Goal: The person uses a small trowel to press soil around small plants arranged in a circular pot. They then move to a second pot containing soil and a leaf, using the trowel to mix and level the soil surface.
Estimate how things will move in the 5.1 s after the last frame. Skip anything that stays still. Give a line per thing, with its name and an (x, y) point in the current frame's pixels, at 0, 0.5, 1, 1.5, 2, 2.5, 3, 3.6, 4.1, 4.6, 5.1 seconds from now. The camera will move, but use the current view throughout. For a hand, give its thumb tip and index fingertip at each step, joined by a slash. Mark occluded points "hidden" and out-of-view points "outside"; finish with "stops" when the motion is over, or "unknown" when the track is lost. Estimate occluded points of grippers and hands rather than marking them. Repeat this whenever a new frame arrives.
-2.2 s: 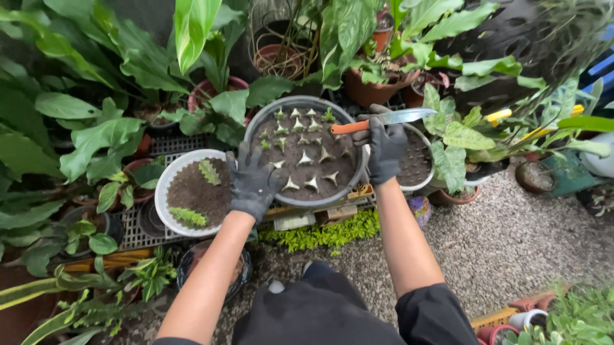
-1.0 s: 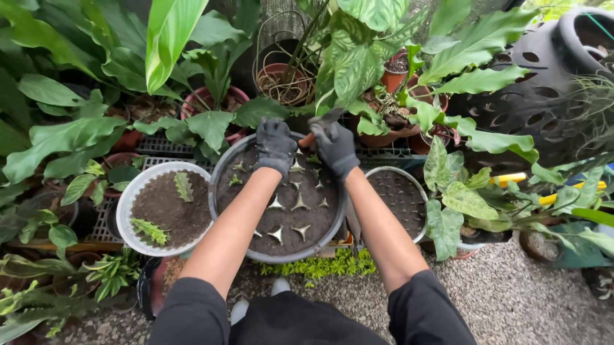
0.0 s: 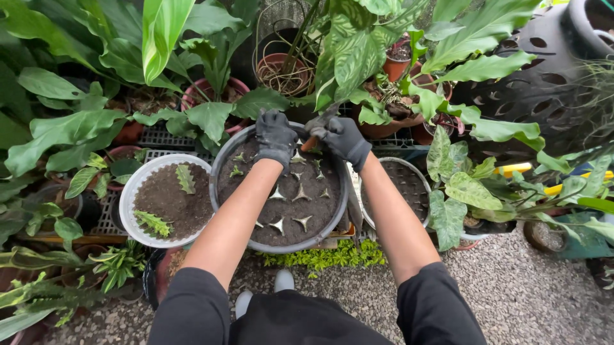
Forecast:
small trowel with orange handle: (319, 128) (335, 124) (320, 142) (316, 145) (324, 146) (305, 134) (297, 136) (297, 122) (297, 111) (278, 120) (298, 125)
left hand: (294, 138)/(290, 134) (283, 150)/(285, 151) (292, 170)/(290, 159) (292, 168)/(287, 158) (294, 173)/(291, 160) (272, 156)/(263, 155) (273, 157)/(265, 150) (251, 138)/(240, 124) (270, 143)/(265, 138) (275, 147)/(273, 138) (234, 141)/(240, 141)
right hand: (315, 130)/(311, 127) (329, 127)/(327, 123) (313, 145)/(311, 138) (307, 148)/(306, 142) (315, 146)/(314, 142) (302, 131)/(299, 126) (295, 137)/(299, 137) (294, 120)/(296, 126) (297, 112)/(295, 109) (272, 124)/(271, 118) (298, 121)/(293, 118)

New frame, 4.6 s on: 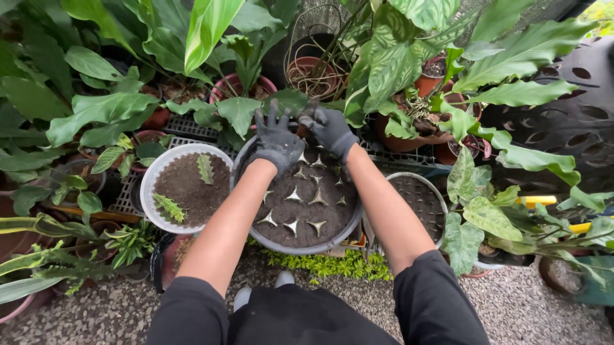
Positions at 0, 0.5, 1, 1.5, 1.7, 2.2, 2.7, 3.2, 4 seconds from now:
small trowel with orange handle: (309, 117) (330, 124) (310, 130) (288, 147) (298, 147) (298, 165) (275, 169) (304, 171) (290, 187)
left hand: (301, 143)/(300, 135) (262, 133)/(267, 133) (270, 146)/(258, 123) (276, 145)/(281, 134) (274, 144)/(271, 130) (254, 173)/(252, 154) (246, 167)/(247, 164) (253, 181)/(247, 177) (253, 199)/(254, 190)
right hand: (302, 120)/(302, 115) (330, 120)/(325, 117) (306, 129)/(310, 132) (285, 150)/(281, 144) (293, 148)/(289, 145) (292, 164)/(286, 162) (265, 172)/(263, 167) (302, 169)/(299, 162) (289, 184)/(285, 182)

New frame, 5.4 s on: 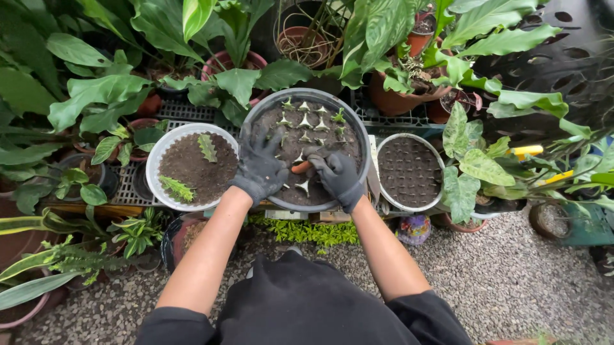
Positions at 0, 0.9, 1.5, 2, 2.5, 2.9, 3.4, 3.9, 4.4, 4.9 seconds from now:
small trowel with orange handle: (317, 157) (352, 139) (325, 141) (326, 132) (320, 136) (316, 130) (302, 135) (300, 137) (296, 101) (341, 103)
left hand: (286, 172)/(283, 171) (297, 172)/(280, 160) (290, 165)/(288, 163) (294, 157)/(293, 155) (294, 163)/(293, 161) (267, 142)/(267, 132) (277, 150)/(269, 141) (279, 153)/(274, 154) (297, 153)/(289, 145) (301, 154)/(293, 139)
right hand: (311, 158)/(305, 154) (344, 138)/(339, 134) (322, 138)/(317, 137) (319, 129)/(310, 141) (317, 134)/(310, 132) (317, 127)/(311, 123) (298, 135)/(309, 140) (299, 138)/(308, 143) (296, 103)/(295, 100) (335, 98)/(338, 104)

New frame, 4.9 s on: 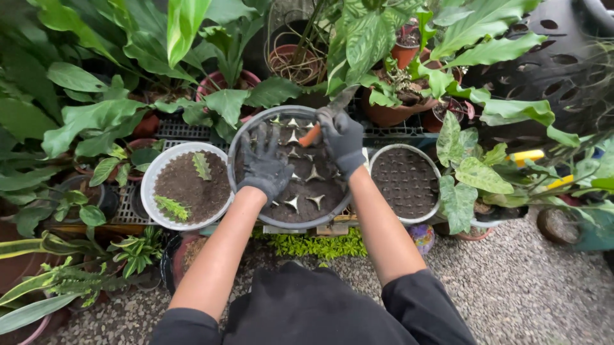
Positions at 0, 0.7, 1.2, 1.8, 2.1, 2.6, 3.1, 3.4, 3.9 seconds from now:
small trowel with orange handle: (326, 119) (318, 143) (332, 166) (324, 179) (325, 178) (339, 183) (340, 180) (339, 183) (353, 161)
left hand: (291, 170)/(282, 156) (290, 183)/(282, 174) (286, 188)/(282, 176) (306, 179)/(306, 178) (304, 180)/(305, 179) (302, 181)/(305, 180) (301, 179)/(305, 177) (299, 184)/(302, 180) (316, 192)/(306, 177)
right hand: (320, 114)/(324, 120) (313, 142)/(316, 141) (328, 173)/(321, 165) (319, 181)/(318, 183) (322, 178)/(322, 170) (340, 177)/(333, 173) (334, 177)/(328, 169) (338, 181)/(333, 173) (351, 159)/(351, 159)

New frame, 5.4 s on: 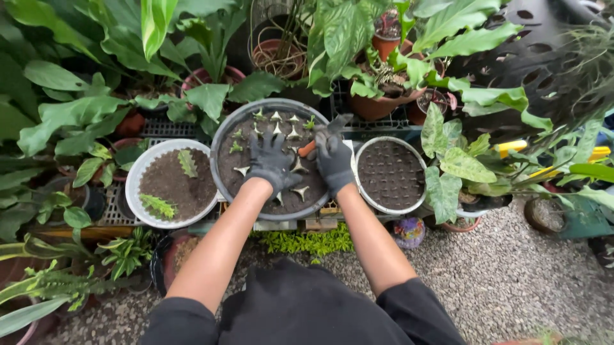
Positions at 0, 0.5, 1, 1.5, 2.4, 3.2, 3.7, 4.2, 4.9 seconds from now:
small trowel with orange handle: (323, 137) (328, 141) (361, 164) (340, 167) (342, 144) (345, 130) (363, 134) (304, 170) (295, 167)
left hand: (301, 181)/(289, 159) (295, 176)/(290, 163) (305, 177)/(305, 164) (313, 176)/(308, 166) (316, 171)/(309, 162) (320, 175)/(310, 159) (302, 167)/(301, 156) (260, 191)/(266, 184) (274, 201)/(272, 191)
right hand: (319, 135)/(316, 134) (323, 144)/(323, 143) (354, 161)/(350, 155) (335, 170)/(329, 162) (340, 145)/(347, 152) (338, 133)/(336, 131) (355, 129)/(347, 125) (296, 169)/(297, 182) (292, 165)/(288, 169)

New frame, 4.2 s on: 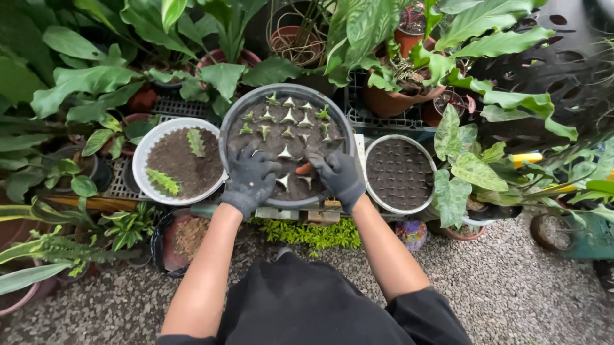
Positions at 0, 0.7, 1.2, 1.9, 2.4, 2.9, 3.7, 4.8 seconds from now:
small trowel with orange handle: (319, 159) (309, 155) (319, 161) (331, 165) (335, 163) (337, 174) (337, 163) (288, 196)
left hand: (272, 175)/(278, 170) (284, 187)/(283, 178) (283, 183)/(285, 174) (303, 167)/(298, 161) (297, 162)/(297, 162) (300, 166)/(297, 163) (299, 176)/(301, 173) (269, 179)/(268, 172)
right hand: (311, 157)/(309, 170) (307, 153)/(302, 156) (314, 162)/(309, 158) (327, 169)/(324, 165) (329, 166)/(322, 161) (332, 178)/(324, 174) (334, 161)/(333, 155) (278, 198)/(275, 184)

